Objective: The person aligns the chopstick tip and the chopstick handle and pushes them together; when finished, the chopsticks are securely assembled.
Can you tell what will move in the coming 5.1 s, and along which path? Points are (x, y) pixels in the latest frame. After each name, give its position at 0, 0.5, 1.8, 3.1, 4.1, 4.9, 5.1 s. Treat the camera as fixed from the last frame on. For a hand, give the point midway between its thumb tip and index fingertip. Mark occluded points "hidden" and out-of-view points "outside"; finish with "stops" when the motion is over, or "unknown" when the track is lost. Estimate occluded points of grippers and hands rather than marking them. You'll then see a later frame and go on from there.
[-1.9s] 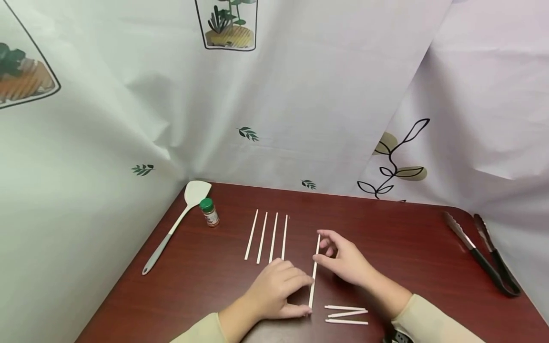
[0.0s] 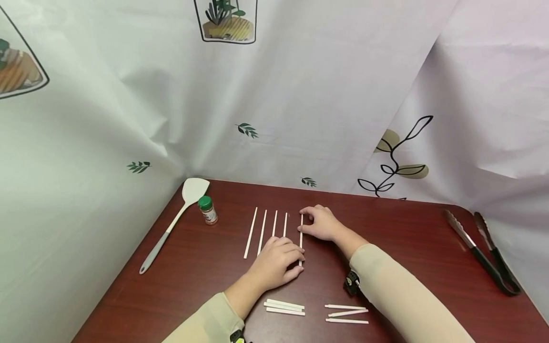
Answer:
white chopstick handle: (286, 304) (286, 304) (286, 304) (291, 305) (294, 299) (302, 307) (304, 308)
white chopstick tip: (346, 307) (346, 307) (346, 307) (345, 311) (339, 299) (326, 311) (326, 311)
left hand: (300, 268) (302, 267) (300, 286) (296, 314) (298, 307) (307, 315) (308, 315)
right hand: (297, 222) (308, 216) (340, 276) (332, 317) (332, 302) (325, 318) (326, 319)

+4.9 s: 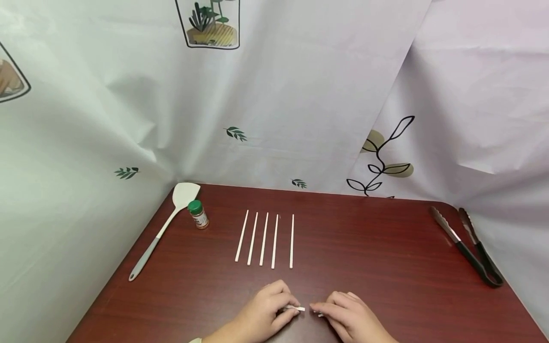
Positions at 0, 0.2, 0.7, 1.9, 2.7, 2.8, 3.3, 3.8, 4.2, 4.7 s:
white chopstick handle: (292, 307) (294, 308) (298, 312) (303, 313) (305, 313) (305, 313) (305, 312) (311, 301) (310, 294) (317, 293)
white chopstick tip: (316, 310) (316, 310) (316, 316) (318, 313) (319, 315) (319, 315) (319, 314) (338, 298) (333, 280) (332, 260)
left hand: (297, 315) (298, 315) (300, 319) (302, 319) (304, 320) (304, 321) (307, 319) (305, 308) (308, 307) (315, 308)
right hand: (315, 316) (315, 317) (313, 322) (314, 322) (313, 323) (313, 323) (315, 322) (331, 305) (340, 280) (332, 248)

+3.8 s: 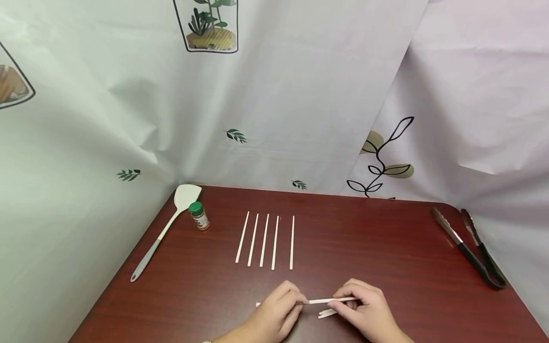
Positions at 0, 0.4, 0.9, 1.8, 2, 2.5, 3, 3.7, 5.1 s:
white chopstick handle: (310, 302) (309, 295) (316, 295) (312, 266) (311, 261) (310, 256) (308, 255) (307, 254) (309, 260)
white chopstick tip: (337, 299) (333, 281) (331, 261) (312, 236) (310, 234) stops
left hand: (303, 309) (307, 308) (315, 309) (312, 279) (311, 275) (311, 273) (309, 273) (307, 274) (295, 291)
right hand: (330, 307) (339, 282) (332, 249) (308, 231) (306, 229) (305, 227) (304, 227) (303, 226) (328, 260)

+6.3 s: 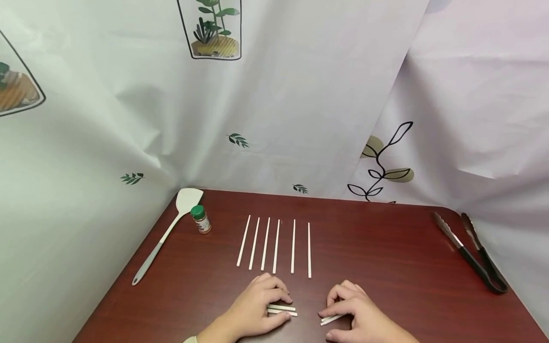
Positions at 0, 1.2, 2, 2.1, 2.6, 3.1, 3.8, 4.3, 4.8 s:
white chopstick handle: (282, 308) (285, 312) (286, 315) (285, 313) (286, 303) (294, 311) (299, 317) stops
left hand: (287, 315) (289, 320) (290, 324) (291, 321) (291, 310) (298, 317) (301, 324) stops
right hand: (320, 331) (319, 330) (321, 333) (320, 330) (320, 317) (316, 319) (311, 328) stops

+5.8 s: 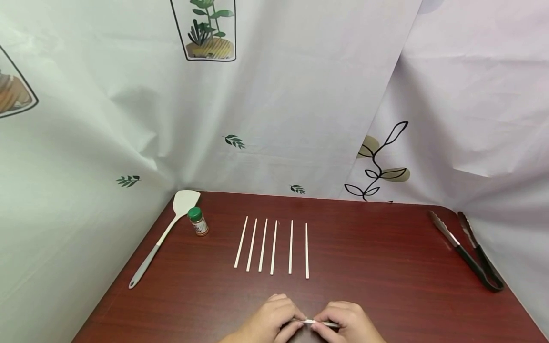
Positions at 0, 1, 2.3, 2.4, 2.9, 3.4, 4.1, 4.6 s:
white chopstick handle: (303, 321) (307, 324) (320, 321) (324, 322) (332, 308) (330, 283) (324, 265) (322, 265)
white chopstick tip: (327, 324) (327, 325) (339, 284) (339, 281) (335, 267) (332, 249) (323, 241) (321, 242)
left hand: (301, 328) (305, 330) (321, 337) (324, 337) (335, 325) (331, 297) (327, 284) (324, 281)
right hand: (310, 331) (311, 333) (341, 276) (340, 273) (334, 255) (329, 235) (318, 235) (318, 235)

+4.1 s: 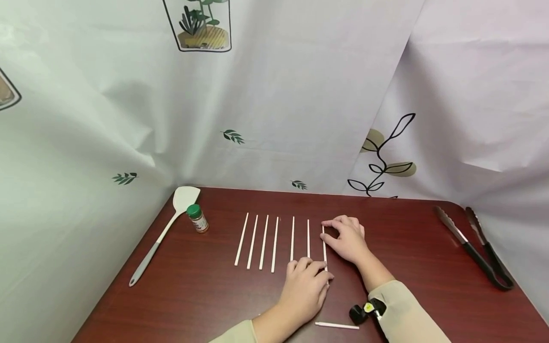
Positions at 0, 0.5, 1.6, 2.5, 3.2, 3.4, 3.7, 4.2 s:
white chopstick handle: (261, 333) (261, 333) (261, 333) (261, 333) (261, 333) (261, 333) (261, 333) outside
left hand: (328, 284) (326, 280) (329, 280) (326, 286) (296, 298) (287, 311) (280, 323) (278, 325)
right hand: (320, 232) (319, 233) (324, 231) (339, 249) (338, 286) (333, 302) (320, 324) (319, 330)

